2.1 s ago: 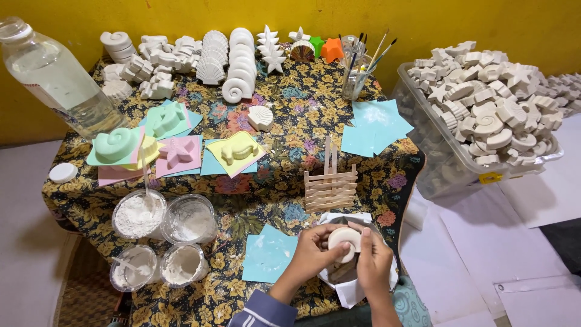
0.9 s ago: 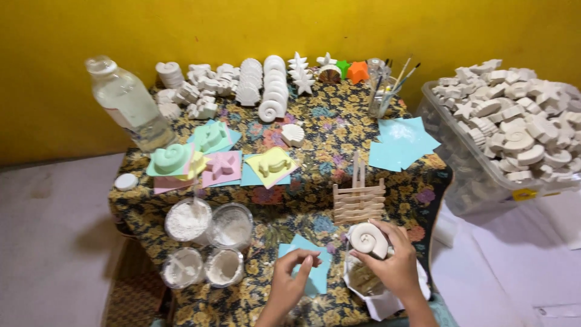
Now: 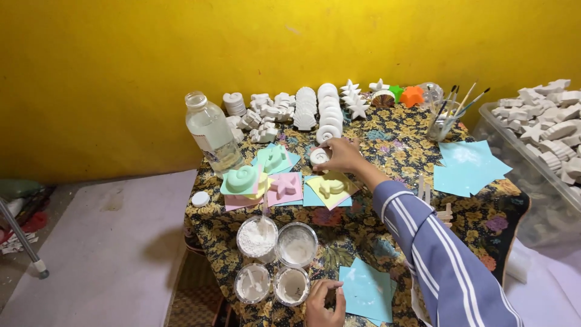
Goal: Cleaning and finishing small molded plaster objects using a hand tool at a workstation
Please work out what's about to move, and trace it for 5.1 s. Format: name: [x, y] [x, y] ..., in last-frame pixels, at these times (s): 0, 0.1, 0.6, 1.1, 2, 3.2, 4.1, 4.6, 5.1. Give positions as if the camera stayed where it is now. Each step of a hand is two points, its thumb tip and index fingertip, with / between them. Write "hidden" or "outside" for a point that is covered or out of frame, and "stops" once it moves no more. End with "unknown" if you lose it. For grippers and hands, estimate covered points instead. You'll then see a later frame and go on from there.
pair of light blue sheets: [368, 291] [368, 291] [368, 291] [361, 290] [378, 273] [466, 180] [468, 167] stops
left hand: [338, 288]/[341, 285] [338, 288]/[341, 284] [338, 288]/[341, 286] [346, 294]/[341, 282] [360, 319]/[346, 291] [334, 313]/[328, 290] [354, 323]/[352, 313] [350, 322]/[350, 313] [345, 319]/[349, 311]
right hand: [311, 169]/[319, 153] [310, 169]/[319, 154] [316, 174]/[320, 152] [360, 289]/[357, 257] [389, 286]/[388, 273] [449, 187]/[451, 176] [423, 282]/[422, 270] [344, 237]/[340, 193] [343, 198]/[320, 192]

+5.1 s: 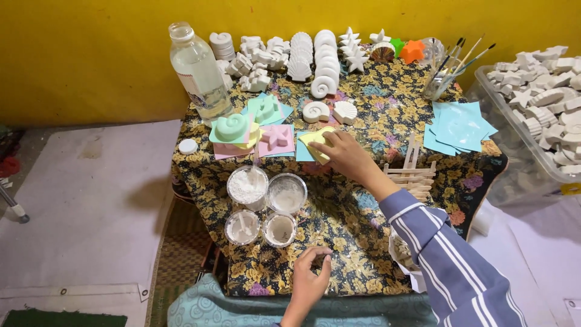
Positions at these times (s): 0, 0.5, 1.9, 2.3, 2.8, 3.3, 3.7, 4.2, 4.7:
yellow silicone seahorse mold: [318, 144] [357, 170] [395, 239] [392, 238] [381, 239] [340, 236] [342, 226] [345, 218] [344, 220]
single light blue sheet: [304, 150] [336, 168] [439, 229] [442, 230] [446, 226] [356, 209] [358, 233] stops
white plaster seahorse: hidden hidden [398, 238] [395, 237] [384, 239] [342, 234] [344, 227] stops
left hand: [329, 259]/[332, 253] [347, 231]/[335, 216] [399, 249]/[388, 230] [398, 246]/[386, 228] [388, 245]/[370, 225] [344, 239]/[327, 223] [335, 227]/[332, 221] [331, 210]/[332, 230] [330, 209]/[331, 230]
right hand: [334, 151]/[312, 143] [351, 169]/[339, 162] [447, 239]/[450, 230] [451, 231]/[468, 215] [451, 232]/[453, 216] [355, 234]/[358, 204] [370, 217]/[360, 200] [359, 217]/[356, 211] [351, 221]/[351, 216]

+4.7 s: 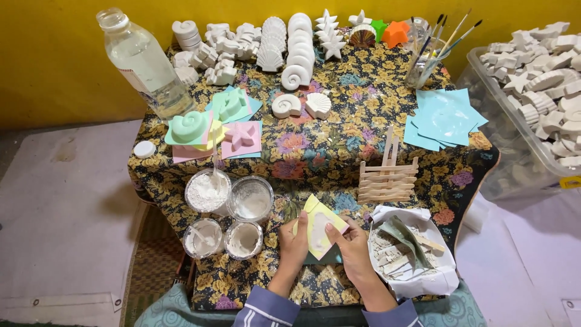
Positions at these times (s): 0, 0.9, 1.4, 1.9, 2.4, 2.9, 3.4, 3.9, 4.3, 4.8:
yellow silicone seahorse mold: [320, 225] [364, 229] [388, 231] [388, 231] [386, 230] [391, 225] [386, 221] [383, 221] [384, 217] [381, 216]
white plaster seahorse: [320, 230] [367, 235] [392, 236] [392, 235] [392, 236] [394, 232] [390, 230] [387, 231] [389, 230] [398, 224]
left hand: [304, 213]/[307, 236] [355, 218]/[344, 241] [378, 217]/[375, 240] [375, 215]/[384, 233] [378, 219]/[378, 239] [379, 217]/[380, 238] [374, 214]/[384, 223] [367, 216]/[379, 221] [371, 217]/[378, 230] [379, 222]/[377, 238]
right hand: [327, 227]/[328, 220] [385, 228]/[381, 231] [408, 227]/[411, 232] [406, 227]/[410, 231] [402, 223]/[406, 227] [405, 231]/[397, 225] [399, 224]/[396, 218] [398, 222]/[393, 213] [400, 220]/[397, 224] [390, 236]/[408, 205]

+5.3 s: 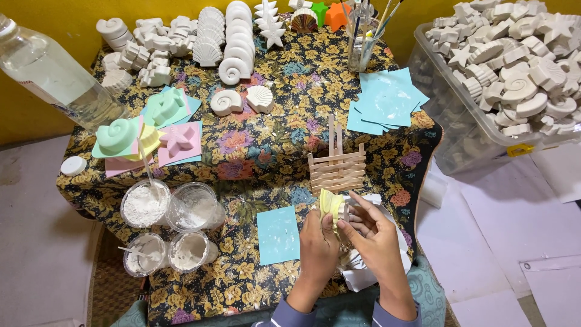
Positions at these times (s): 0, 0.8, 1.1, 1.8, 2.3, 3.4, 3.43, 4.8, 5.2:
yellow silicone seahorse mold: [330, 207] [328, 213] [325, 213] [333, 213] [325, 216] [319, 217] [320, 217] [347, 212] [349, 215]
white plaster seahorse: [345, 212] [342, 217] [338, 217] [357, 219] [363, 218] [371, 212] [370, 212] [377, 225] [382, 222]
left hand: [329, 218]/[329, 225] [336, 210]/[334, 216] [326, 209]/[320, 228] [349, 223]/[337, 211] [333, 220]/[340, 225] [309, 224]/[308, 221] [316, 227]/[311, 218] [334, 217]/[331, 222] [335, 217]/[327, 216]
right hand: [341, 224]/[351, 192] [348, 229]/[341, 206] [342, 232]/[337, 211] [351, 231]/[352, 210] [361, 226]/[363, 208] [383, 209]/[376, 191] [380, 209]/[373, 192] [350, 223]/[367, 227] [355, 218]/[365, 210]

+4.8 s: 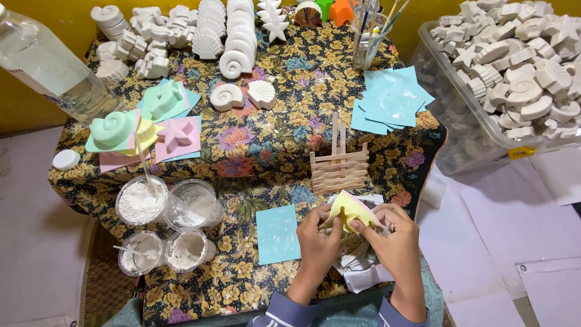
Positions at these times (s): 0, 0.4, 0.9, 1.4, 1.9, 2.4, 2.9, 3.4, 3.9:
yellow silicone seahorse mold: [350, 212] [352, 214] [358, 215] [348, 217] [227, 213] [114, 116] [125, 121] [113, 121] [113, 121]
white plaster seahorse: [381, 226] [386, 223] [397, 222] [387, 232] [380, 223] [371, 218] [372, 216] [370, 216] [362, 219]
left hand: [337, 217]/[335, 222] [339, 217]/[330, 216] [332, 240]/[319, 194] [330, 224]/[326, 207] [192, 239]/[198, 222] [89, 123]/[91, 119] [94, 131]/[89, 128] [177, 227]/[179, 215] [368, 243]/[355, 205]
right hand: [354, 223]/[371, 227] [358, 218]/[369, 210] [380, 225]/[374, 213] [377, 235]/[368, 209] [366, 221]/[367, 202] [356, 217]/[359, 203] [358, 216]/[359, 203] [360, 215]/[358, 203] [363, 215]/[359, 197]

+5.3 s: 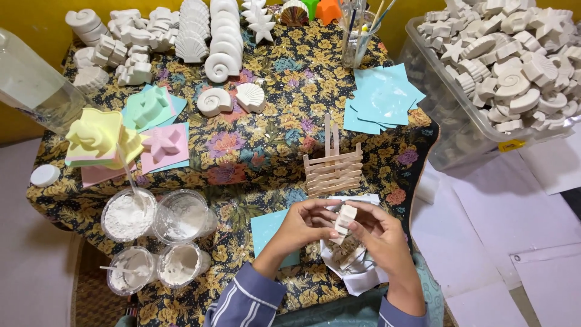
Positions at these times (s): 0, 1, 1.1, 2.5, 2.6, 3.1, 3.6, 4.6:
white plaster seahorse: [343, 223] [352, 239] [351, 242] [339, 230] [340, 230] [336, 226] [327, 219] [325, 217]
gray-green sandpaper piece: [358, 217] [358, 217] [358, 217] [358, 217] [358, 217] [358, 217] [358, 217] [375, 219]
left hand: [337, 235]/[341, 203] [333, 227]/[347, 217] [340, 235]/[351, 224] [340, 243]/[328, 229] [341, 244]/[329, 231] [337, 238]/[333, 223] [328, 221]/[327, 211] [325, 219]/[323, 211]
right hand: [347, 226]/[347, 205] [359, 228]/[340, 200] [354, 228]/[337, 201] [351, 226]/[347, 213] [351, 225]/[347, 216] [356, 226]/[351, 219] [363, 264]/[346, 263] [366, 243]/[363, 233]

